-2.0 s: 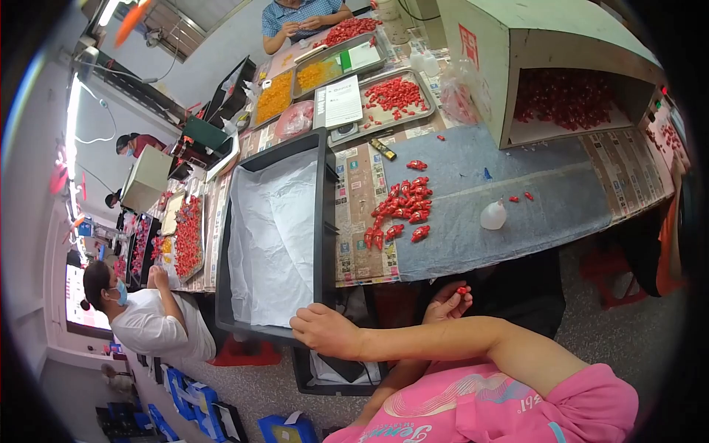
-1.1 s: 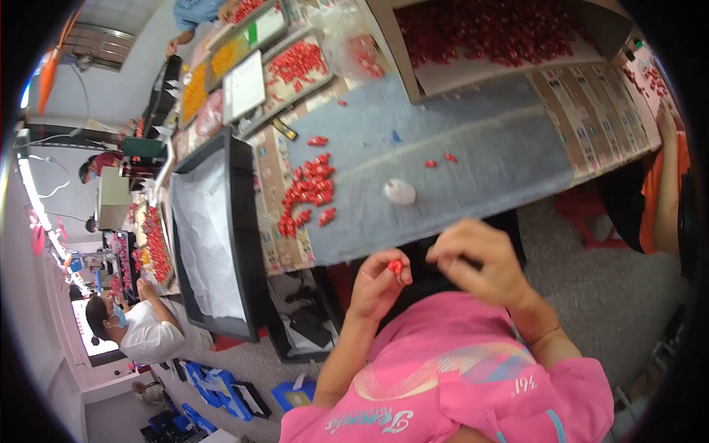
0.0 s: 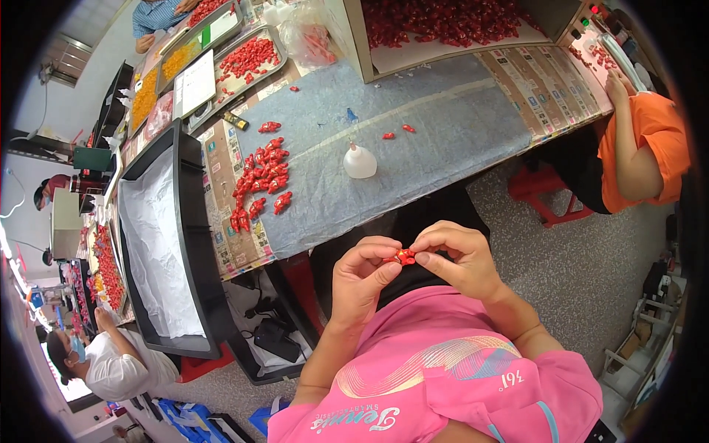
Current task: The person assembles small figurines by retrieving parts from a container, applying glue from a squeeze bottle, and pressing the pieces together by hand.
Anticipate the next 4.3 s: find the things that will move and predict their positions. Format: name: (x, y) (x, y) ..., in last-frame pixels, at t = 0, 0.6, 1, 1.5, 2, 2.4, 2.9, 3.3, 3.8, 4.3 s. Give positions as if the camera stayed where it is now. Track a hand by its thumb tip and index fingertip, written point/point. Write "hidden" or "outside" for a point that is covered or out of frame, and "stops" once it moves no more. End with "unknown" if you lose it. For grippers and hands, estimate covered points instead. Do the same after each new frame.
small red figurine: (405, 257) (401, 250) (400, 246) (399, 241) (404, 243) (401, 241) (400, 240) (402, 242) (394, 235) (396, 231)
left hand: (397, 267)/(391, 252) (393, 260)/(389, 249) (392, 257)/(387, 247) (391, 253)/(385, 243) (395, 252)/(389, 240) (392, 249)/(387, 238) (392, 248)/(388, 233) (398, 253)/(390, 239) (392, 249)/(381, 230) (392, 244)/(383, 230)
right hand: (420, 259)/(415, 248) (416, 255)/(412, 246) (415, 250)/(411, 243) (413, 245)/(408, 234) (417, 244)/(417, 236) (416, 242)/(416, 236) (420, 240)/(416, 230) (418, 243)/(416, 235) (410, 240)/(411, 228) (411, 234)/(411, 224)

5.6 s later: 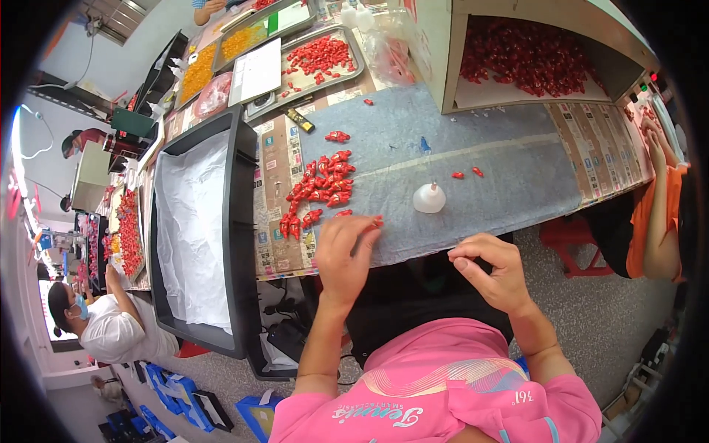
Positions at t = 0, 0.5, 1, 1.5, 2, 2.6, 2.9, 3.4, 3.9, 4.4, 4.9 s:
small red figurine: (377, 221) (329, 216) stops
small red figurine: hidden hidden hidden hidden hidden hidden hidden hidden (482, 85) (493, 214) (483, 232)
small red figurine: hidden hidden hidden hidden hidden hidden hidden hidden (490, 71) (512, 206) (504, 221)
left hand: (376, 234)/(370, 222) (341, 222)/(331, 210) (251, 239)/(242, 227) (248, 240)/(239, 229) (402, 254)/(406, 244) (414, 274)/(417, 266) (421, 275)/(423, 267) (425, 277)/(429, 271) (435, 274)/(438, 267) (494, 225)/(489, 206) (480, 233)/(485, 224)
right hand: (459, 262)/(457, 253) (460, 260)/(456, 253) (468, 252)/(464, 245) (480, 235)/(478, 229) (492, 171)/(490, 159) (505, 61)/(508, 43) (479, 46)/(480, 28) (426, 32)/(421, 23) (493, 81)/(490, 70) (515, 214)/(517, 199) (513, 221)/(506, 209)

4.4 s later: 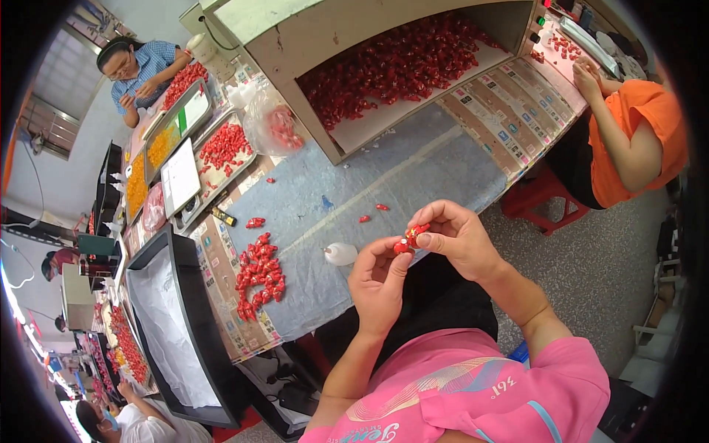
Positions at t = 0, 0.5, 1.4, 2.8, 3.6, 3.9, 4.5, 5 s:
small red figurine: (403, 246) (401, 264) (402, 274) (396, 290) (395, 292) (395, 290) (398, 286) (402, 288)
small red figurine: (418, 231) (420, 245) (423, 257) (419, 262) (418, 264) (418, 263) (415, 275) (414, 278)
left hand: (408, 255)/(398, 239) (397, 268)/(402, 256) (394, 280)/(404, 257) (393, 298)/(394, 277) (395, 299)/(391, 286) (394, 297)/(391, 285) (387, 290)/(395, 284) (385, 287)/(407, 284)
right hand: (423, 238)/(422, 222) (427, 242)/(419, 232) (433, 257)/(426, 242) (428, 261)/(419, 248) (430, 262)/(421, 250) (430, 262)/(421, 250) (426, 274)/(420, 262) (424, 281)/(420, 270)

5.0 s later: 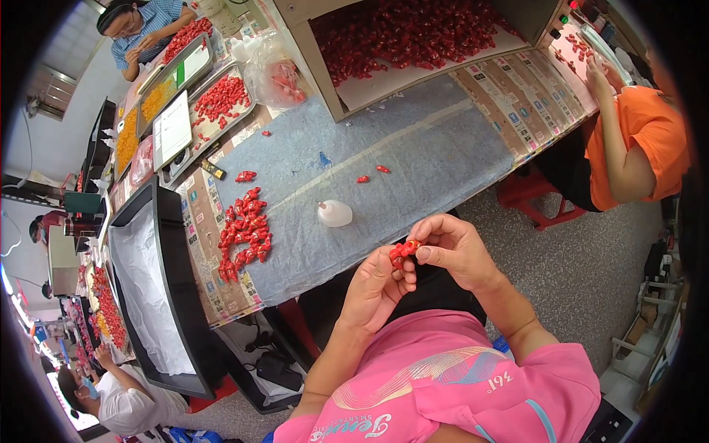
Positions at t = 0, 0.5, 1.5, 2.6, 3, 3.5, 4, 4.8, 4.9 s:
small red figurine: (397, 257) (395, 256) (393, 256) (385, 284) (224, 308) hidden hidden hidden hidden
small red figurine: (411, 247) (409, 248) (406, 250) (380, 276) (223, 295) hidden hidden hidden hidden
left hand: (379, 254)/(402, 253) (376, 250)/(405, 251) (378, 251)/(403, 244) (355, 256)/(391, 252) (196, 268)/(215, 256) (143, 169)/(149, 164) (129, 171)/(132, 167) (132, 160)/(136, 158) (133, 161)/(137, 157)

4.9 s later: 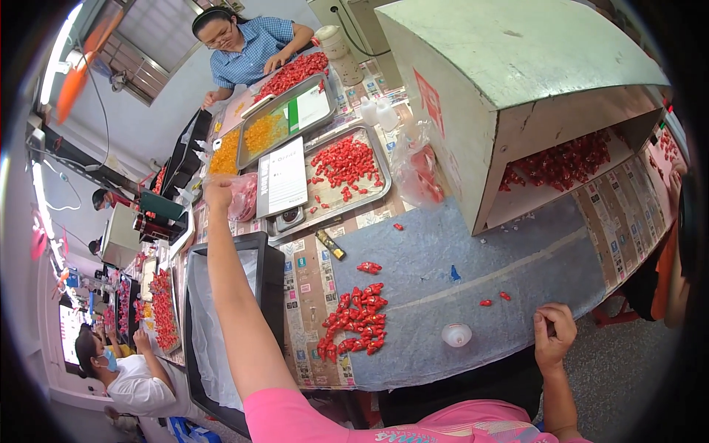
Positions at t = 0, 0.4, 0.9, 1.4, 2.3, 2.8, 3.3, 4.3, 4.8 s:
small red figurine: hidden hidden hidden hidden hidden hidden hidden (484, 378) (452, 381)
small red figurine: hidden hidden hidden hidden hidden hidden hidden (532, 350) (538, 289)
left hand: (224, 190)/(228, 187) (218, 187)/(215, 184) (249, 202)/(248, 195) (415, 430)/(418, 412) (440, 405)/(444, 395) (445, 407)/(449, 398) (465, 408)/(470, 399) (477, 383)/(486, 368) (447, 389)/(453, 367)
right hand: (539, 315)/(541, 313) (537, 317)/(540, 316) (529, 325)/(532, 323) (554, 233)/(551, 213) (489, 136)/(475, 121) (446, 134)/(436, 120) (500, 154)/(495, 143) (520, 350)/(519, 329) (537, 292)/(536, 270)

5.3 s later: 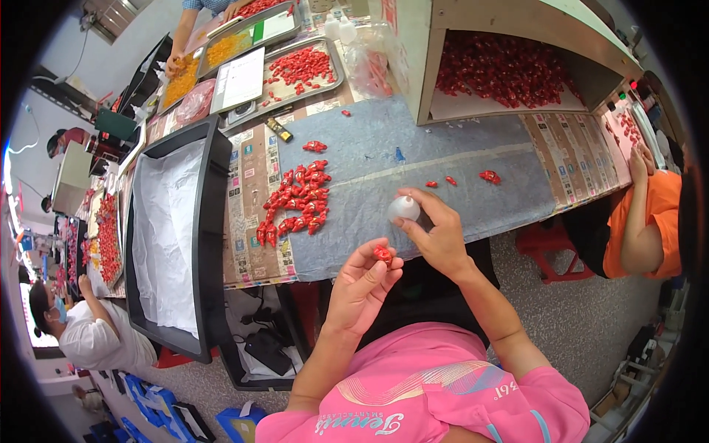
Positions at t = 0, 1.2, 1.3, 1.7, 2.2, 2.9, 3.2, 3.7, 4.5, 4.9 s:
small red figurine: (383, 255) (404, 262) (404, 262) (405, 261) (407, 261) (405, 261) (408, 262) stops
white glue squeeze bottle: (404, 209) (472, 258) (472, 258) (471, 259) (473, 258) (474, 262) stops
left hand: (380, 264)/(383, 241) (405, 273)/(403, 256) (406, 273)/(402, 256) (406, 272)/(403, 256) (408, 272)/(405, 255) (408, 273)/(403, 255) (409, 272)/(407, 256) (408, 273)/(410, 254) stops
right hand: (402, 225)/(408, 191) (461, 274)/(474, 244) (459, 273)/(472, 243) (459, 272)/(471, 244) (461, 271)/(474, 244) (462, 276)/(473, 251) stops

